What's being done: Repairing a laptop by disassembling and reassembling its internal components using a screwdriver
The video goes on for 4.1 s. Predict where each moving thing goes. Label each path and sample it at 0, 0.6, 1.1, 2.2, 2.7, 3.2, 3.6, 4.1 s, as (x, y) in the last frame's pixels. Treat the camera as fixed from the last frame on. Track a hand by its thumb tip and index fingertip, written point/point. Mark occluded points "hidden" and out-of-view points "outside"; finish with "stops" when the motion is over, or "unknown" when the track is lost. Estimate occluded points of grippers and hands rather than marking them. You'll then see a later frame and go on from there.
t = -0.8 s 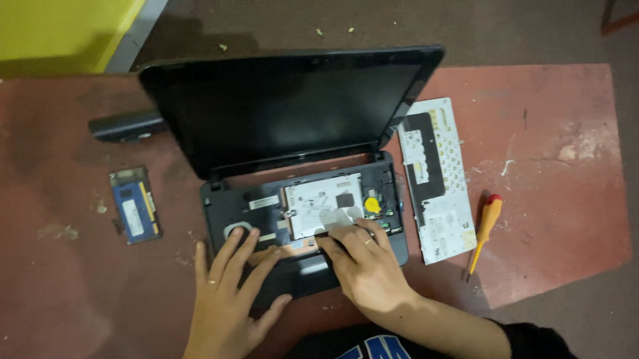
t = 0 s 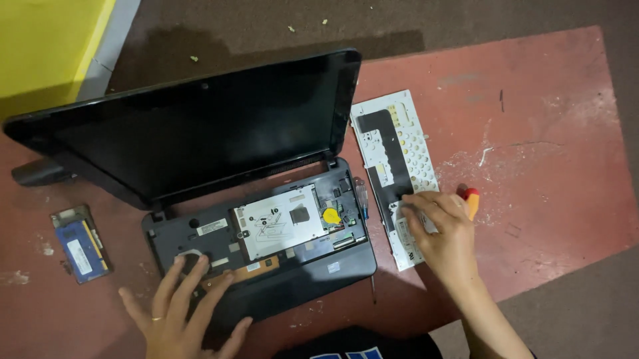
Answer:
tiny dark screw: hidden hidden (271, 341) (206, 333) (215, 230) (220, 232) hidden hidden
left hand: (248, 317)/(232, 274) (262, 318)/(254, 290) (273, 340)/(277, 341) (211, 336)/(217, 332) (201, 335)/(205, 332) (192, 342)/(199, 346) outside (169, 332)/(167, 346)
right hand: (403, 211)/(403, 199) (400, 225)/(397, 220) (276, 340)/(272, 343) (211, 327)/(210, 323) (217, 234)/(215, 232) (249, 252)/(218, 232) outside (175, 303)/(168, 305)

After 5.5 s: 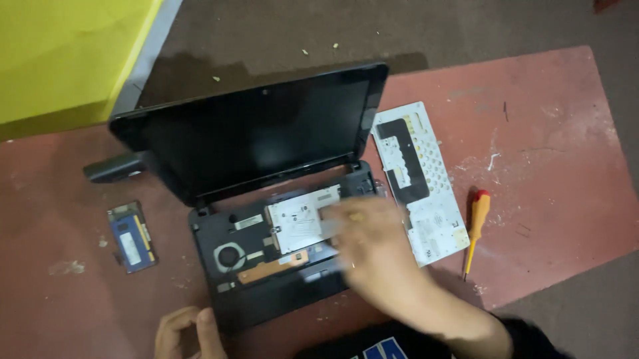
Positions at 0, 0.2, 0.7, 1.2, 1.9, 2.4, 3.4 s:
tiny dark screw: hidden hidden hidden hidden (292, 319) (230, 318) (238, 268)
left hand: (204, 304)/(210, 322) (229, 300)/(234, 319) (306, 292)/(301, 297) (380, 272)/(383, 262) (293, 313)/(305, 315) (234, 318)/(242, 320) (179, 327)/(190, 326)
right hand: (341, 244)/(328, 229) (415, 221)/(409, 208) (416, 216)/(410, 198) (414, 243)/(409, 243) (283, 329)/(282, 315) (214, 324)/(220, 322) (242, 269)/(240, 268)

